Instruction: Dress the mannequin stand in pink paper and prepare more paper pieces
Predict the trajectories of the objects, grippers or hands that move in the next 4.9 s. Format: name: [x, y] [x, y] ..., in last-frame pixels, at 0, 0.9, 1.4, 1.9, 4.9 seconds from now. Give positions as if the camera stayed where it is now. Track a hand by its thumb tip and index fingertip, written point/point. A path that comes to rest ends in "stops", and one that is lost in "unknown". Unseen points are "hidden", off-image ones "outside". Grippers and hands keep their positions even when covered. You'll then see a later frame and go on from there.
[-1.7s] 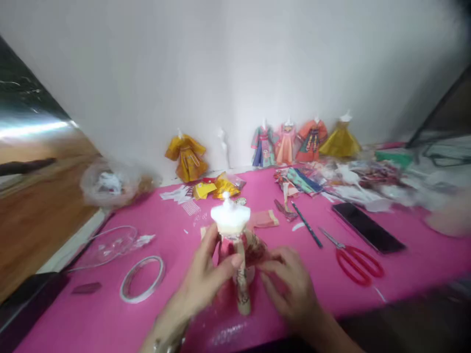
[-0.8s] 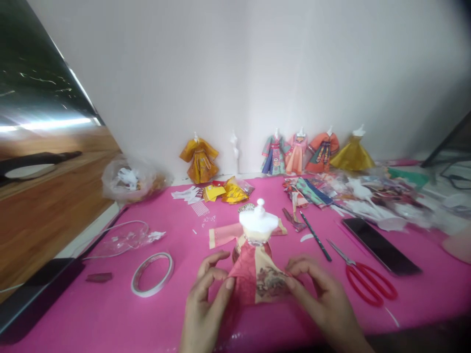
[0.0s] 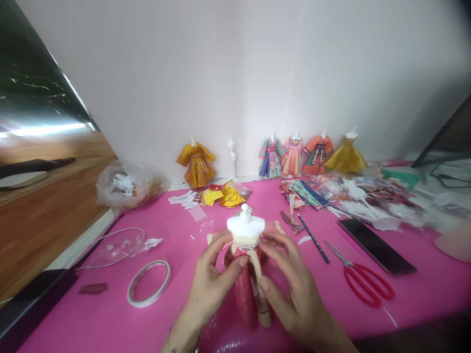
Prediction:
white mannequin stand with pink and cream skirt: [247, 263] [246, 262] [240, 259] [258, 185] [269, 183]
left hand: [246, 254]/[245, 236] [249, 253]/[250, 238] [252, 241]/[249, 229] [274, 171]/[269, 169] unknown
right hand: [265, 276]/[258, 244] [279, 258]/[273, 244] [277, 253]/[272, 250] [284, 252]/[280, 259] [279, 246]/[276, 252]

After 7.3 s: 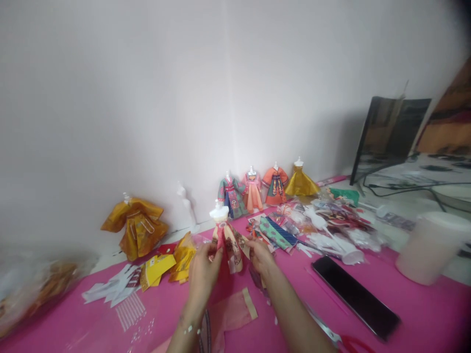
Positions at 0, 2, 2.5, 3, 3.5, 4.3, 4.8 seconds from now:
left hand: [221, 247]/[219, 253] [222, 247]/[219, 253] [222, 248]/[219, 253] [221, 248]/[219, 253] [224, 252]/[220, 254] [223, 248]/[221, 236] [227, 248]/[225, 245]

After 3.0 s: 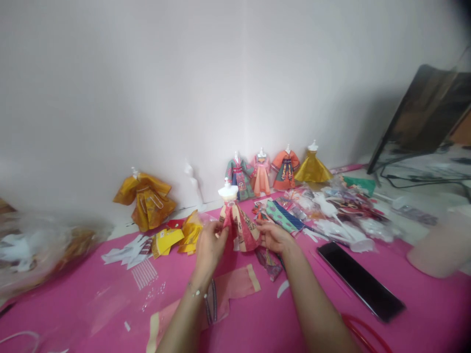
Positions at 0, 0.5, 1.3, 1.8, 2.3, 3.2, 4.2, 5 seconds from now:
white and cream strip: hidden hidden hidden hidden hidden [267, 239] [265, 239] [225, 347]
purple patterned strip: [269, 263] [269, 263] [269, 263] [269, 263] [269, 263] [269, 263] [265, 254] outside
left hand: [227, 226]/[225, 230] [230, 230]/[226, 232] [230, 226]/[228, 215] [234, 226]/[232, 223] [234, 232]/[231, 232] [213, 226]/[209, 224] [251, 257]/[244, 259] [209, 345]/[223, 352]

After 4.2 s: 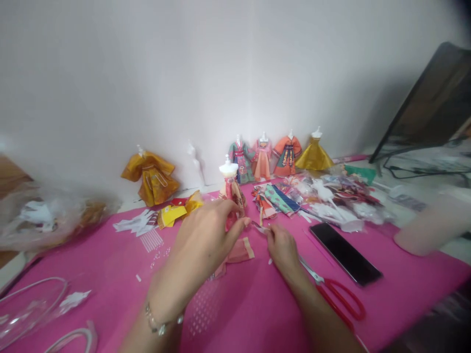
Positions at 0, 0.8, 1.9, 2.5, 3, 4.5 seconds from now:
pink miniature top with sleeves: [223, 259] [223, 259] [230, 253] [233, 248] stops
white and cream strip: [261, 218] [219, 296] [227, 308] stops
purple patterned strip: [259, 229] [234, 338] [254, 333] [254, 333] [254, 333] hidden
left hand: [244, 219]/[238, 222] [206, 289]/[217, 298] [217, 246]/[213, 245] [224, 191]/[225, 192] [230, 185]/[230, 187] [228, 178]/[227, 180]
right hand: [268, 231]/[264, 235] [248, 322]/[241, 330] [266, 236]/[266, 240] [266, 235]/[266, 229] [266, 235]/[265, 230] [249, 210]/[248, 203]

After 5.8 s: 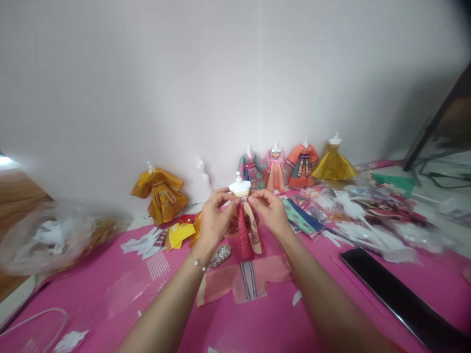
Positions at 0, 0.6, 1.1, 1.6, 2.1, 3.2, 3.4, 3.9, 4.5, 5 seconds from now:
white mannequin stand with pink and cream skirt: [243, 218] [244, 217] [244, 217] [244, 217] [244, 217] [248, 231] [256, 272] outside outside outside
left hand: [238, 199]/[238, 202] [239, 199]/[239, 201] [240, 198]/[236, 199] [242, 201]/[235, 198] [245, 201]/[235, 199] [246, 200]/[231, 180] [249, 228]/[239, 201] outside outside outside
right hand: [250, 198]/[251, 200] [251, 196]/[252, 198] [251, 194]/[253, 197] [252, 195]/[253, 197] [251, 195]/[253, 198] [252, 196]/[257, 197] [258, 221]/[265, 224] unknown

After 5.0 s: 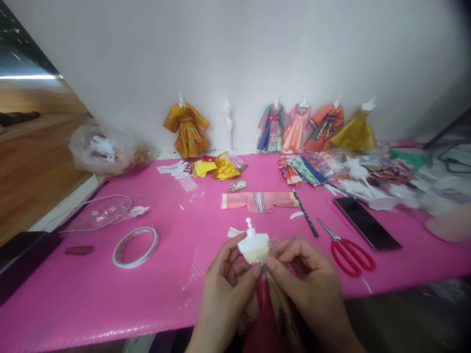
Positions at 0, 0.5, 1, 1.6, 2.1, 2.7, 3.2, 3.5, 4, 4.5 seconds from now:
left hand: [268, 265]/[249, 237] [264, 260]/[248, 235] [261, 255]/[248, 236] [256, 251]/[245, 232] [261, 254]/[256, 231] [259, 257]/[257, 232] [266, 266]/[255, 235] [263, 265]/[253, 236] [268, 266]/[256, 238] [267, 265]/[256, 238]
right hand: [268, 257]/[283, 273] [268, 256]/[282, 272] [269, 261]/[279, 272] [264, 255]/[275, 264] [272, 258]/[281, 260] [278, 259]/[277, 261] [274, 266]/[274, 249] [267, 265]/[266, 244] stops

